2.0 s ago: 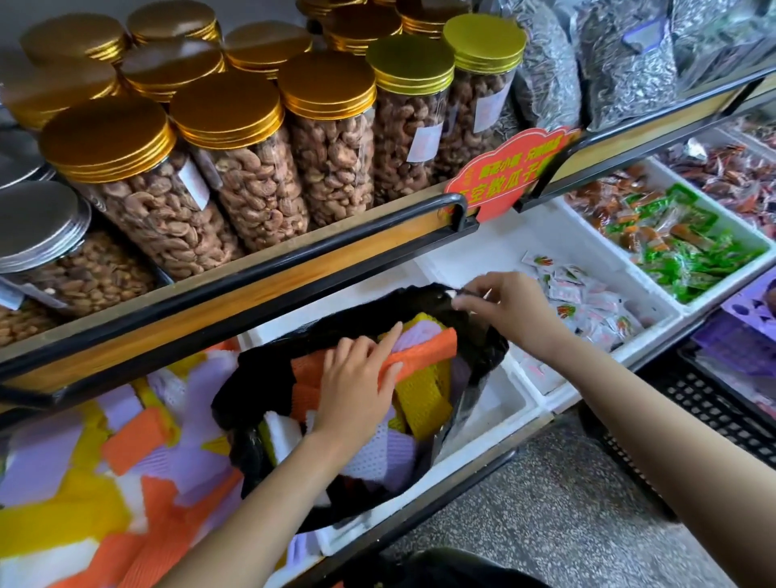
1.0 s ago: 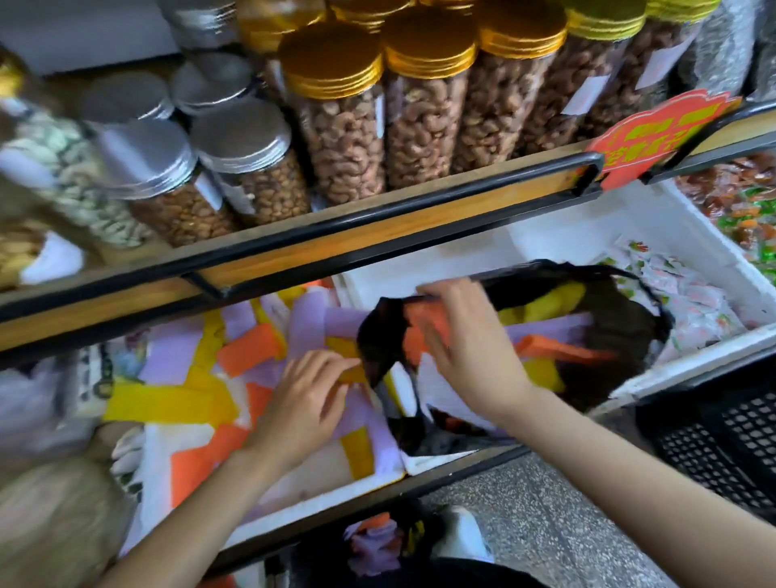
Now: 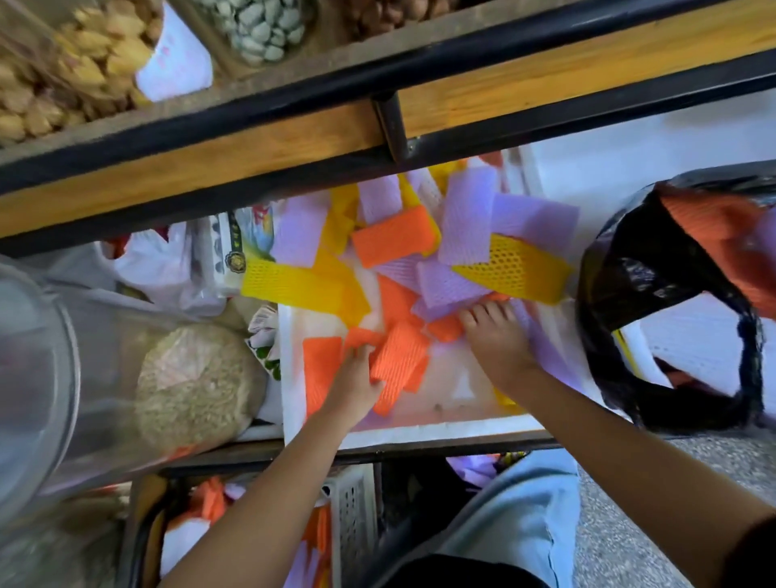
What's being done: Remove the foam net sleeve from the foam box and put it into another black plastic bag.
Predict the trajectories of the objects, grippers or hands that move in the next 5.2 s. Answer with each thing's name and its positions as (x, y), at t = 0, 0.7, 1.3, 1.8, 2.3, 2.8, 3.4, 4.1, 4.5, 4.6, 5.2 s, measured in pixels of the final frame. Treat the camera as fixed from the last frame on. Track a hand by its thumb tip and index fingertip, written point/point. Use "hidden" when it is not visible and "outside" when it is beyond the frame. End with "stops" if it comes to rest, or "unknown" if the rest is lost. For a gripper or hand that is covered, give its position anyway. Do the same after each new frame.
orange foam net sleeve: (398, 361) (372, 383) (300, 402) (238, 445) (235, 410) (200, 446) (194, 443) (223, 387) (195, 402) (195, 397) (216, 376)
purple foam net sleeve: (436, 345) (404, 349) (327, 390) (274, 432) (254, 412) (220, 446) (215, 443) (239, 391) (212, 406) (213, 402) (232, 381)
orange foam net sleeve: (449, 325) (417, 344) (386, 363) (384, 363) (295, 415) (260, 449) (253, 444) (246, 378) hidden hidden hidden
purple foam net sleeve: hidden hidden hidden (269, 416) (269, 416) (330, 393) (282, 403) (144, 455) (123, 440) (124, 432) (158, 398)
orange foam net sleeve: (321, 370) (321, 370) (321, 370) (321, 370) (321, 370) (321, 370) (330, 426) (292, 398) (266, 409) (266, 409) (282, 390)
yellow foam net sleeves: (295, 286) (295, 286) (295, 286) (295, 286) (295, 286) (295, 286) (295, 286) (295, 286) (287, 277) (288, 275) (333, 283)
left hand: (382, 378)/(374, 349) (367, 355)/(380, 355) (327, 400)/(330, 388) (270, 434)/(260, 421) (297, 424)/(274, 407) (266, 456)/(236, 438) (257, 453)/(232, 439) (298, 400)/(255, 382) (261, 407)/(238, 395) (261, 407)/(239, 393) (282, 386)/(256, 376)
right hand: (473, 331)/(469, 323) (396, 338)/(413, 317) (346, 372)/(342, 350) (401, 356)/(407, 340) (312, 418)/(316, 395) (364, 374)/(387, 358) (326, 385)/(338, 384) (308, 399)/(284, 392) (312, 306)/(314, 278) (305, 295)/(315, 262) (346, 309)/(366, 285)

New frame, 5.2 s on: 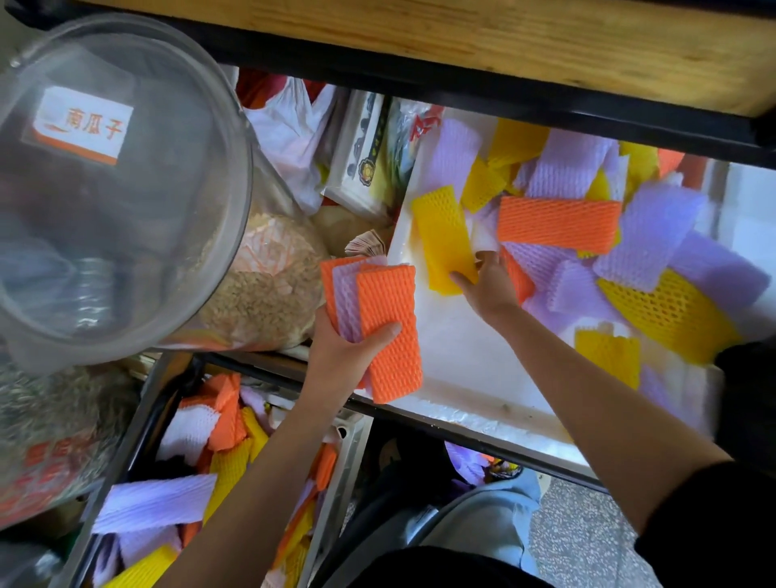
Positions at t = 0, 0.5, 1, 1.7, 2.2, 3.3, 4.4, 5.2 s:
black plastic bag: (748, 400) (748, 400) (748, 400) (748, 400) outside outside outside outside
orange foam net sleeve: (330, 289) (337, 301) (558, 270) outside outside outside hidden hidden
purple foam net sleeve: (346, 301) (352, 314) (574, 304) outside outside outside hidden hidden
purple foam net sleeve: (355, 303) (384, 336) outside hidden hidden hidden hidden hidden
orange foam net sleeve: (390, 332) (394, 348) (637, 364) outside outside outside outside outside
yellow foam net sleeves: (444, 239) (447, 266) (758, 295) outside outside stops
orange foam net sleeve: (518, 276) (518, 276) (518, 276) (518, 276) (518, 276) (518, 276) (518, 276) (518, 369)
yellow foam net sleeve: (609, 359) (609, 359) (609, 359) (609, 359) (609, 359) (609, 359) (595, 379) (571, 379)
left hand: (403, 330)/(355, 303) (407, 343)/(358, 312) (680, 386)/(586, 318) outside outside outside (483, 324)/(474, 296) (494, 389)/(504, 370)
right hand: (453, 272)/(479, 256) (462, 308)/(482, 295) (751, 372)/(771, 335) outside outside outside (636, 379)/(649, 348) (594, 378)/(597, 372)

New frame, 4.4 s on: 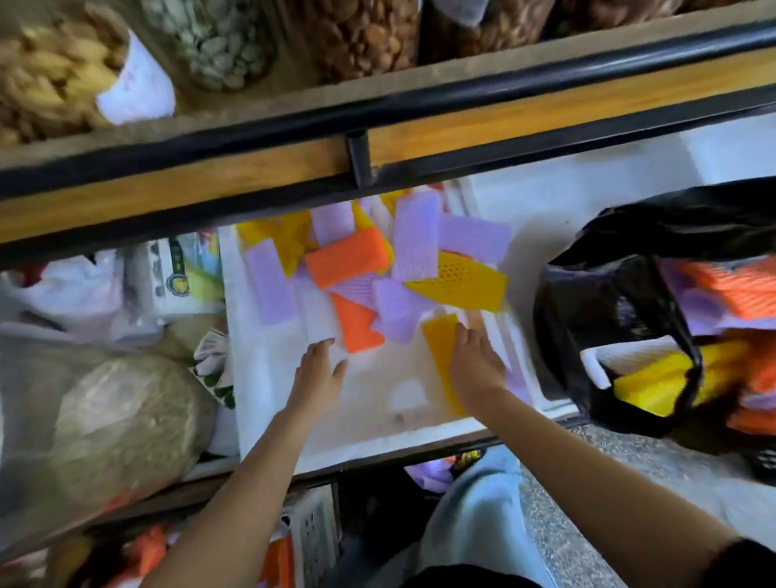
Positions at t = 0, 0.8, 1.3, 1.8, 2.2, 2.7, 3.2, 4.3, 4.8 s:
orange foam net sleeve: (356, 324) (374, 386) (345, 345) (335, 352) (334, 352) (333, 351) (331, 351) (325, 323) (315, 325)
yellow foam net sleeve: (444, 358) (420, 370) (373, 393) (372, 387) (365, 393) (354, 392) (363, 409) (368, 402) (364, 393)
purple foam net sleeve: (517, 383) (517, 383) (517, 383) (416, 371) (378, 381) (362, 371) (355, 374) (378, 398) (376, 394)
wide-mesh yellow foam net sleeve: (461, 282) (461, 282) (461, 282) (461, 282) (461, 282) (434, 316) (379, 362) (368, 347) (362, 345)
purple foam net sleeves: (416, 235) (416, 235) (416, 235) (416, 235) (416, 235) (416, 235) (416, 235) (445, 249) (417, 283)
left hand: (343, 360)/(329, 339) (370, 410)/(372, 390) (370, 396)/(363, 385) (364, 385)/(357, 381) (379, 388)/(370, 375) (368, 373)/(347, 372) (367, 359)/(363, 370) (374, 360)/(360, 350) (376, 353)/(353, 352)
right hand: (466, 344)/(467, 314) (427, 363)/(431, 355) (437, 374)/(448, 345) (428, 367)/(434, 346) (397, 360)/(405, 338) (450, 321)/(456, 304) (387, 368)/(396, 350) (469, 266)/(483, 238) (441, 309)/(461, 281)

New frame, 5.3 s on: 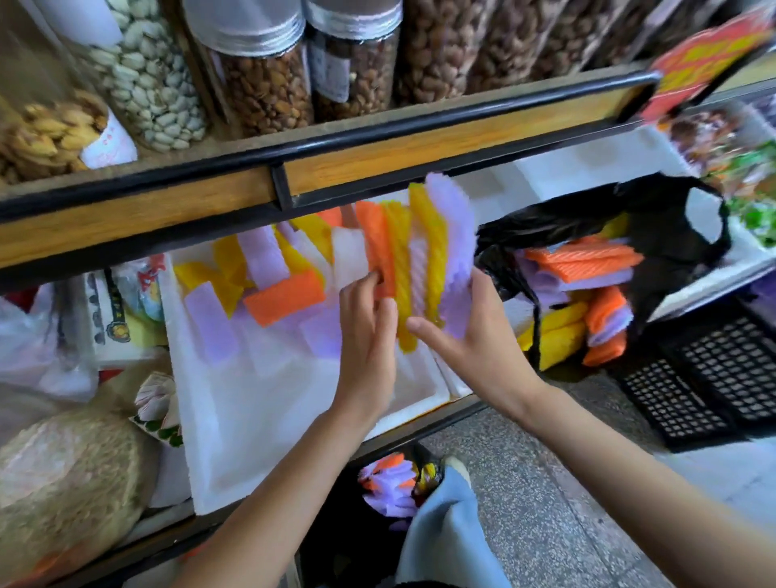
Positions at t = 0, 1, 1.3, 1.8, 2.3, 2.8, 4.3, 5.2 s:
black plastic bag: (600, 273) (587, 275) (613, 249) (558, 235) (540, 314) stops
orange foam net sleeve: (376, 249) (536, 330) (502, 276) (470, 272) (494, 299) (519, 325) hidden hidden
yellow foam net sleeve: (400, 273) (517, 322) (480, 270) (445, 268) (543, 321) (543, 321) hidden hidden
purple foam net sleeve: (418, 267) (543, 305) (499, 250) (454, 251) (536, 298) (536, 298) hidden hidden
wide-mesh yellow foam net sleeve: (432, 249) (552, 285) (515, 232) (465, 234) (535, 244) hidden hidden hidden
purple foam net sleeves: (455, 249) (552, 265) (515, 218) (496, 213) (506, 234) (506, 234) hidden hidden
orange foam net sleeve: (284, 298) (284, 298) (284, 298) (284, 298) (284, 298) (295, 293) (218, 358) (245, 349)
purple foam net sleeve: (262, 256) (262, 256) (262, 256) (262, 256) (262, 256) (262, 256) (238, 387) (238, 378)
purple foam net sleeve: hidden hidden hidden hidden hidden (335, 344) (335, 344) (298, 395)
left hand: (394, 296)/(399, 262) (460, 307)/(453, 280) (457, 261)/(471, 247) (426, 255)/(436, 246) (356, 307)/(356, 292) (282, 315)/(270, 289) (248, 391)/(237, 391) (269, 377)/(265, 385)
right hand: (408, 317)/(450, 279) (572, 321)/(577, 261) (550, 281)/(548, 235) (500, 247)/(490, 217) (426, 255)/(415, 248) (345, 334)/(339, 297) (262, 385)/(267, 371) (295, 394)/(298, 370)

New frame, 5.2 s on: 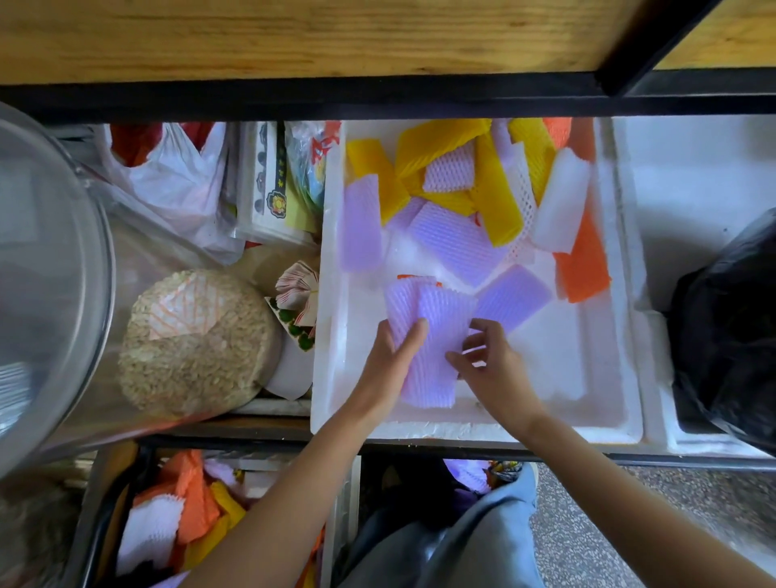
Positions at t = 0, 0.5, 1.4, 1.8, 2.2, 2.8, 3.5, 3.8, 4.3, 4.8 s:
orange foam net sleeve: (410, 279) (386, 292) (292, 275) hidden hidden hidden hidden hidden hidden hidden
purple foam net sleeve: (403, 318) (368, 327) (296, 319) (274, 328) (288, 330) (327, 325) (244, 324) (241, 330) (382, 306) hidden
purple foam net sleeve: (436, 346) (405, 356) (323, 328) (301, 331) (315, 331) (350, 328) (271, 321) (267, 329) (400, 304) outside
purple foam net sleeve: (509, 299) (494, 308) (349, 335) (332, 346) (347, 348) (376, 349) (277, 327) (273, 338) (427, 320) hidden
white foam net sleeve: (410, 257) (410, 257) (410, 257) (408, 297) (419, 340) (431, 354) (313, 344) (312, 354) (491, 343) hidden
purple foam net sleeve: (361, 223) (361, 223) (361, 223) (361, 223) (361, 223) (361, 223) (361, 223) (364, 234) (505, 270) hidden
left hand: (434, 329)/(415, 327) (408, 355)/(380, 339) (348, 348)/(317, 316) (334, 355)/(301, 324) (344, 361)/(314, 325) (388, 350)/(357, 337) (310, 346)/(279, 323) (307, 348)/(280, 325) (466, 326)/(412, 297) unknown
right hand: (447, 353)/(459, 326) (495, 319)/(538, 282) (416, 305)/(424, 270) (425, 338)/(421, 327) (427, 347)/(454, 316) (449, 347)/(456, 351) (372, 268)/(398, 248) (376, 260)/(388, 257) (503, 329)/(524, 301) outside

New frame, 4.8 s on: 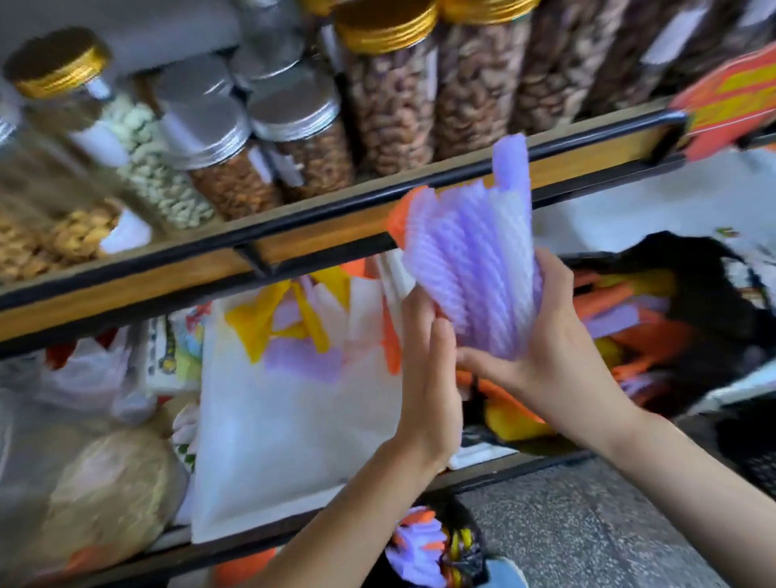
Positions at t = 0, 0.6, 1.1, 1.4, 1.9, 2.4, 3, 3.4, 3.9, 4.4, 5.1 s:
black plastic bag: (643, 339) (643, 339) (511, 321) (518, 335) (592, 321) stops
orange foam net sleeve: (404, 216) (531, 330) hidden hidden hidden hidden hidden hidden hidden hidden hidden
purple foam net sleeve: (427, 249) (553, 336) (550, 295) (537, 326) (546, 334) stops
purple foam net sleeve: (455, 257) (574, 330) (554, 285) (544, 316) (562, 322) stops
purple foam net sleeve: (483, 261) (601, 318) (565, 273) (554, 306) (580, 312) stops
white foam net sleeve: (514, 261) (609, 308) (559, 264) (558, 297) (600, 302) stops
purple foam net sleeve: (515, 200) (622, 272) (568, 236) (561, 274) (581, 273) stops
purple foam net sleeve: (303, 358) (303, 358) (303, 358) (303, 358) (303, 358) (303, 358) (297, 393) (263, 443) (286, 452) (277, 447) (290, 345)
white foam net sleeve: (365, 313) (365, 313) (365, 313) (365, 313) (365, 313) (363, 307) (347, 375) (305, 399) (265, 419) (263, 406) (304, 334)
bunch of yellow and white foam sleeves: (315, 315) (315, 315) (315, 315) (315, 315) (315, 315) (315, 315) (315, 315) (315, 315) (315, 315) (310, 337) (316, 322)
left hand: (463, 300)/(469, 273) (502, 343)/(485, 304) (457, 302)/(467, 325) (450, 312)/(460, 330) (347, 366)/(346, 357) (294, 370)/(269, 364) (284, 383)/(273, 385) (244, 420)/(247, 430) (261, 419)/(251, 416) (259, 407)/(252, 403) (301, 364)/(289, 337)
right hand: (462, 352)/(534, 243) (619, 382)/(623, 305) (601, 294)/(590, 247) (578, 324)/(581, 273) (383, 343)/(365, 323) (347, 340)/(369, 306) (364, 383)/(345, 371) (325, 414)/(305, 397) (289, 365)/(310, 330) (319, 353)/(326, 326) (311, 361)/(321, 321)

